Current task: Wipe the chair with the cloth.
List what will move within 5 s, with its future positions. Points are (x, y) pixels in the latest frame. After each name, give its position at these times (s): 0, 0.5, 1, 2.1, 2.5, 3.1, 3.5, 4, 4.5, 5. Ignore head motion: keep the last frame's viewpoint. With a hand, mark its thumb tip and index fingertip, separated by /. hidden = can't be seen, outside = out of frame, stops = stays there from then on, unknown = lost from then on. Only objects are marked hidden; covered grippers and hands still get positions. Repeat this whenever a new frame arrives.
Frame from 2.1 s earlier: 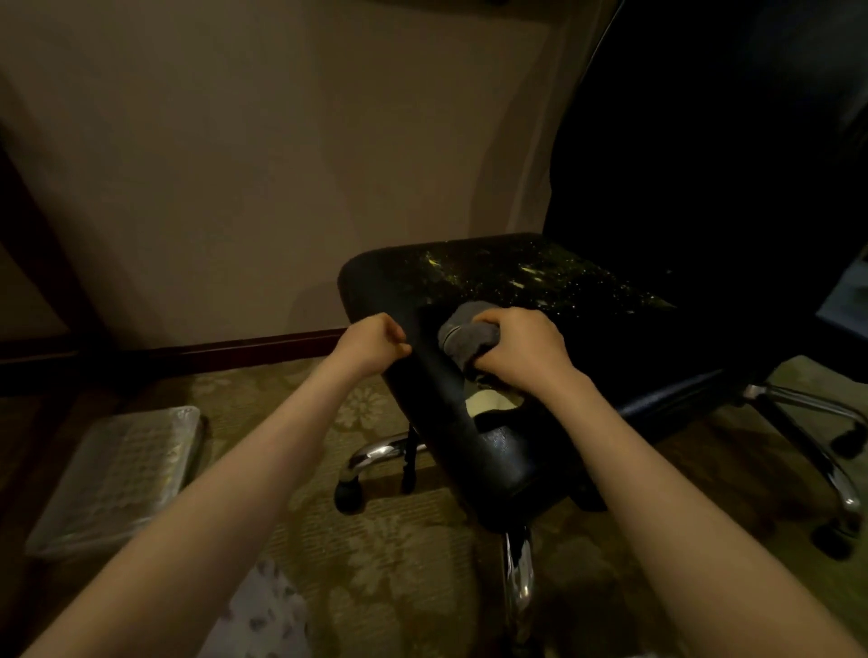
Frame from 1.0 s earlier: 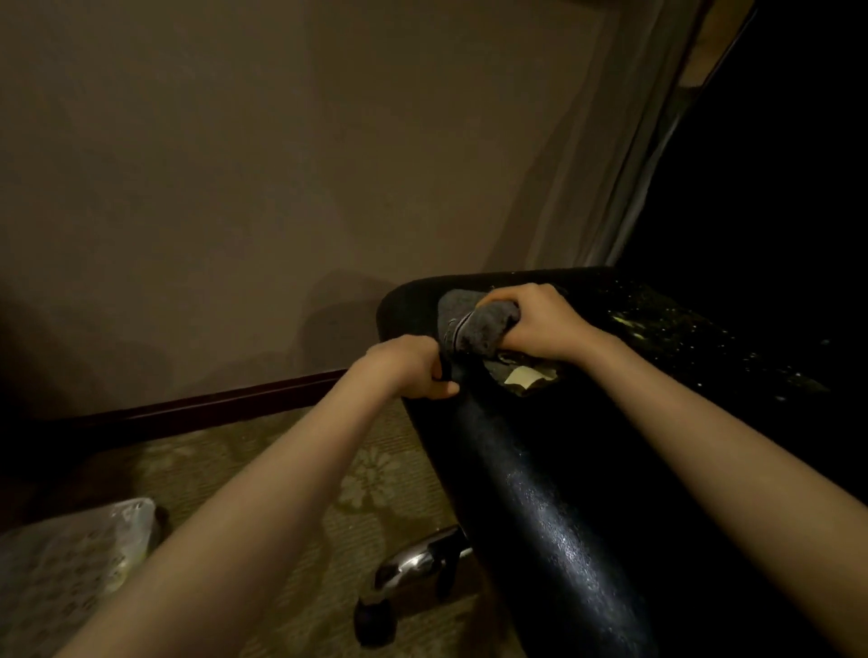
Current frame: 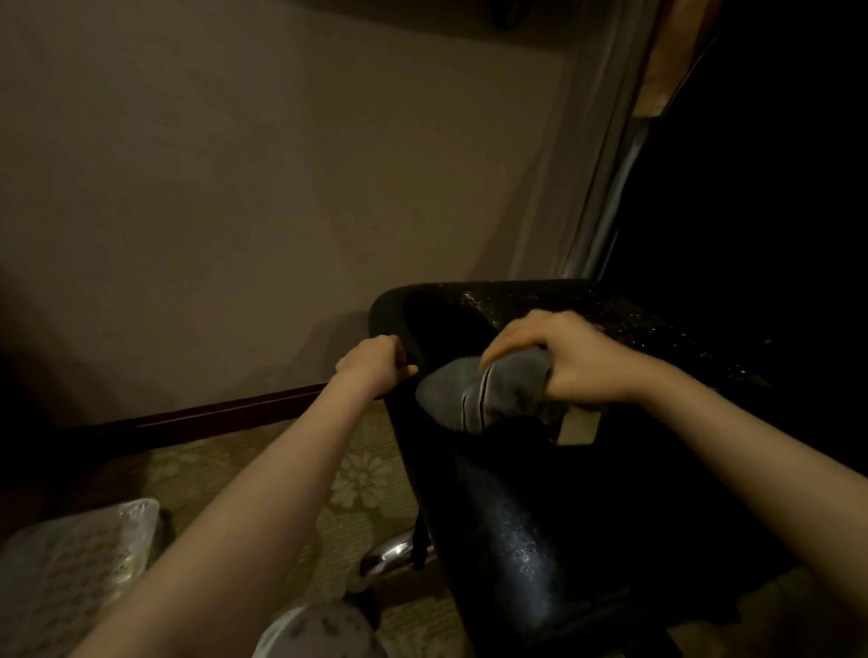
gray striped cloth: (495, 389) (428, 313) (506, 346) (437, 304) (438, 306) (424, 255) (383, 315) (385, 292) (370, 345) (379, 415)
left hand: (415, 365)/(403, 363) (417, 371)/(407, 374) (409, 362)/(398, 361) (407, 346)/(409, 346) (437, 347)/(400, 342) (364, 322)/(368, 323) (336, 336)/(354, 322) (335, 333)/(351, 324) (338, 329)/(352, 321) (298, 386)/(313, 377)
right hand: (503, 389)/(472, 365) (444, 325)/(426, 299) (509, 345)/(493, 322) (458, 310)/(436, 296) (459, 306)/(431, 305) (437, 252)/(415, 239) (396, 298)/(378, 299) (396, 284)/(385, 282) (380, 335)/(362, 334) (392, 391)/(395, 399)

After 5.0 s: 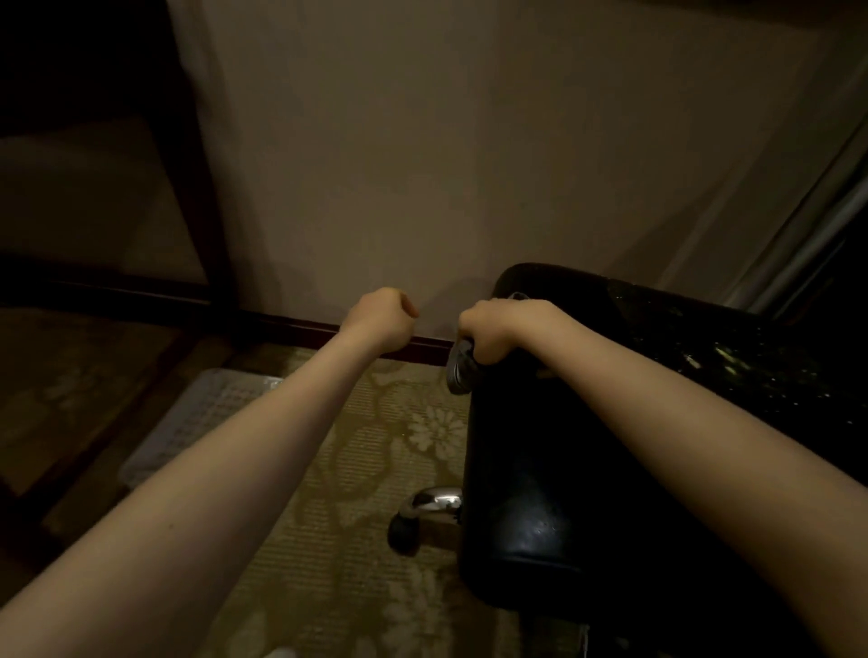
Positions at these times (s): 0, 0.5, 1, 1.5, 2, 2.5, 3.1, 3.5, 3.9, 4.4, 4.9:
gray striped cloth: (462, 364) (476, 457) (634, 539) (815, 565) (699, 405) (649, 325) (736, 441) (666, 392) (648, 338) (607, 400) outside
left hand: (405, 317)/(419, 315) (417, 362)/(429, 353) (519, 361)/(529, 362) (646, 442)/(637, 416) (613, 460)/(587, 416) (594, 450)/(577, 415) (612, 451)/(587, 416) (611, 448)/(564, 420) (610, 446)/(568, 427) (514, 431)/(512, 423) (543, 393)/(536, 383)
right hand: (480, 347)/(480, 355) (497, 445)/(473, 439) (679, 508)/(593, 457) (828, 565)/(779, 546) (741, 418)/(686, 387) (679, 342)/(658, 308) (756, 433)/(729, 420) (698, 403)/(664, 370) (673, 354)/(659, 318) (616, 416)/(596, 385) (724, 652)/(674, 614)

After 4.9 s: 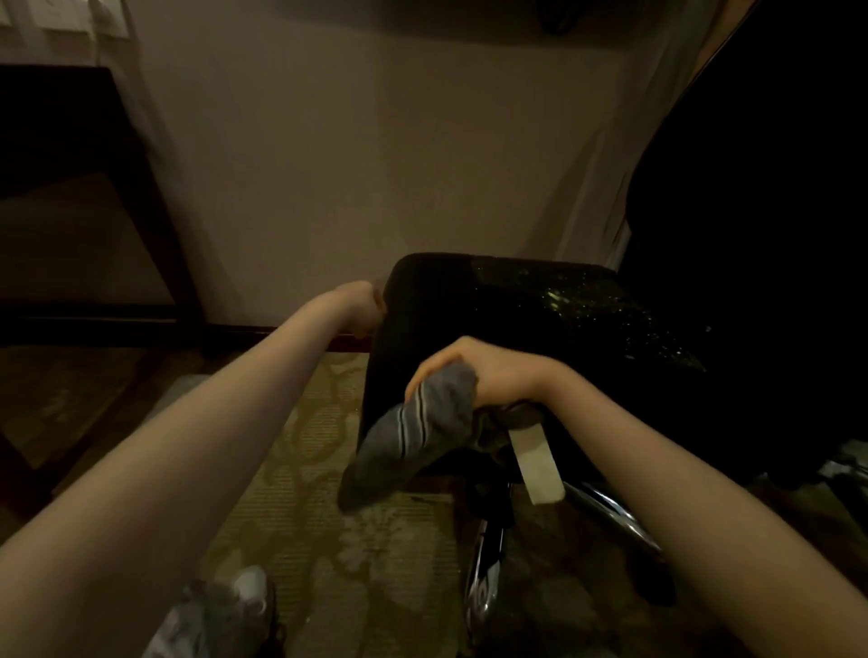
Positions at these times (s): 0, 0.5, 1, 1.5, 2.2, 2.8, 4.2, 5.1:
gray striped cloth: (431, 423) (489, 416) (569, 395) (532, 317) (596, 327) (684, 345) (653, 302) (565, 288)
left hand: (378, 321)/(382, 319) (430, 339)/(440, 335) (477, 381)/(479, 366) (476, 386)/(461, 376) (539, 364)/(540, 351) (568, 371)/(575, 365) (579, 375)/(591, 370) (494, 309)/(495, 299)
right hand: (432, 418)/(399, 399) (481, 420)/(458, 392) (565, 400)/(544, 373) (561, 317)/(545, 286) (616, 339)/(622, 306) (690, 346)/(710, 346) (661, 310)/(670, 288) (568, 262)/(579, 266)

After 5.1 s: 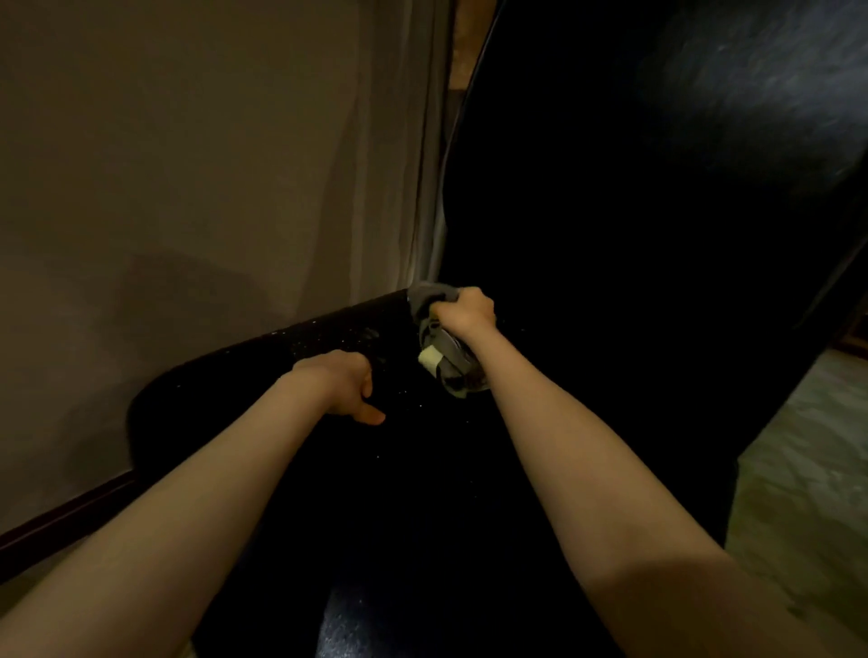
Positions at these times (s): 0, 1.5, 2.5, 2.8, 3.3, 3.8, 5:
gray striped cloth: (442, 339) (579, 395) (615, 386) (610, 453) (424, 350) (587, 431) (831, 499)
left hand: (378, 418)/(367, 399) (379, 415)/(368, 398) (379, 412)/(365, 392) (379, 417)/(368, 403) (371, 408)/(370, 392) (485, 409)/(489, 405) (535, 419)/(532, 369)
right hand: (436, 305)/(443, 303) (580, 362)/(603, 357) (640, 360)/(639, 348) (623, 425)/(627, 406) (439, 332)/(452, 323) (607, 401)/(614, 381) (828, 453)/(823, 440)

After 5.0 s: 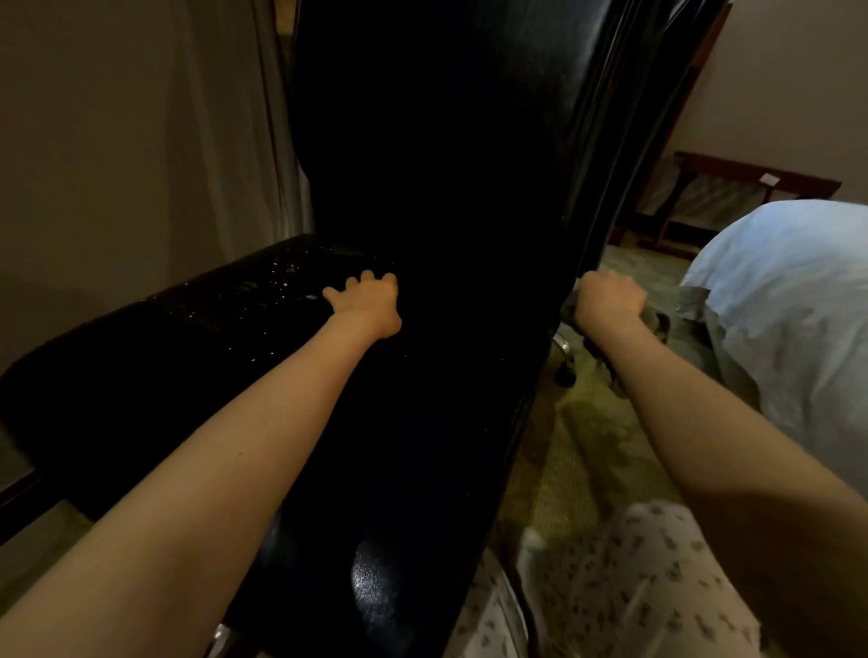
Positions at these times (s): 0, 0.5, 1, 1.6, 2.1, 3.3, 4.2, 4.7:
gray striped cloth: (597, 332) (402, 310) (603, 342) (480, 346) (475, 348) (546, 521) (577, 349) (552, 341)
left hand: (400, 322)/(395, 286) (387, 330)/(381, 322) (399, 338)/(393, 327) (418, 365)/(406, 354) (401, 382)/(384, 367) (405, 429)/(381, 417) (442, 390)/(434, 384) (442, 409)/(420, 392)
right hand: (591, 302)/(591, 296) (408, 298)/(407, 277) (603, 308)/(603, 304) (492, 347)/(475, 328) (483, 350)/(471, 332) (558, 509)/(513, 508) (590, 341)/(581, 312) (570, 331)/(564, 317)

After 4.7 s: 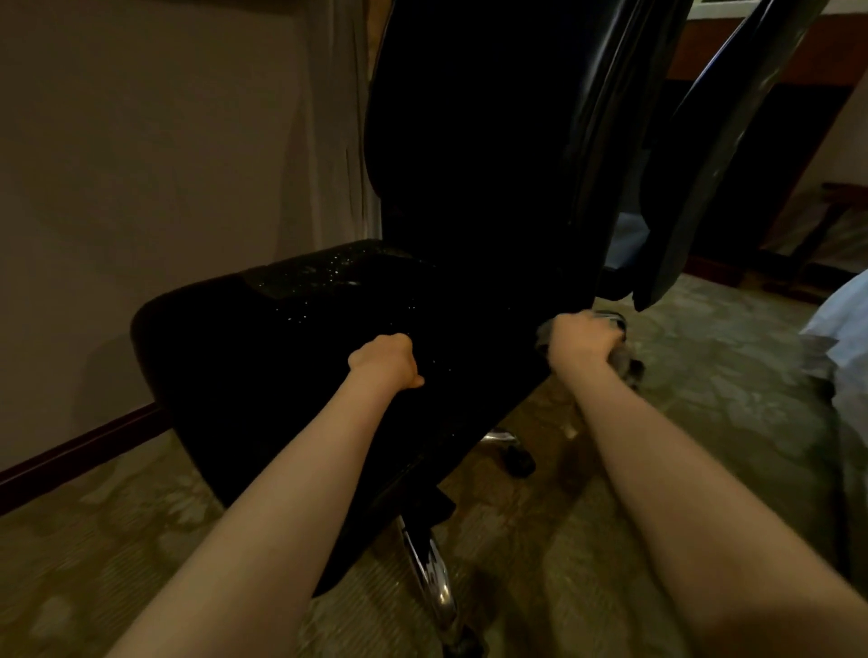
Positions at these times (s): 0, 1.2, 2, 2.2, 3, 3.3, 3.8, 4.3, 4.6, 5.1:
gray striped cloth: (553, 342) (526, 323) (422, 364) (418, 416) (475, 441) (483, 550) (437, 417) (423, 357) (337, 330) (359, 310)
left hand: (421, 378)/(410, 364) (395, 378)/(401, 376) (341, 386)/(341, 382) (332, 388)/(343, 385) (343, 398)/(367, 398) (345, 396)/(369, 392) (340, 399)/(367, 398) (259, 352)/(254, 343) (264, 355)/(254, 350) (228, 314)/(213, 285)
right hand: (569, 333)/(570, 321) (537, 316)/(541, 302) (431, 368)/(416, 346) (413, 414)/(390, 396) (480, 433)/(473, 400) (466, 534)/(448, 512) (441, 396)/(437, 368) (413, 313)/(426, 309) (325, 292)/(340, 288) (348, 286)/(373, 269)

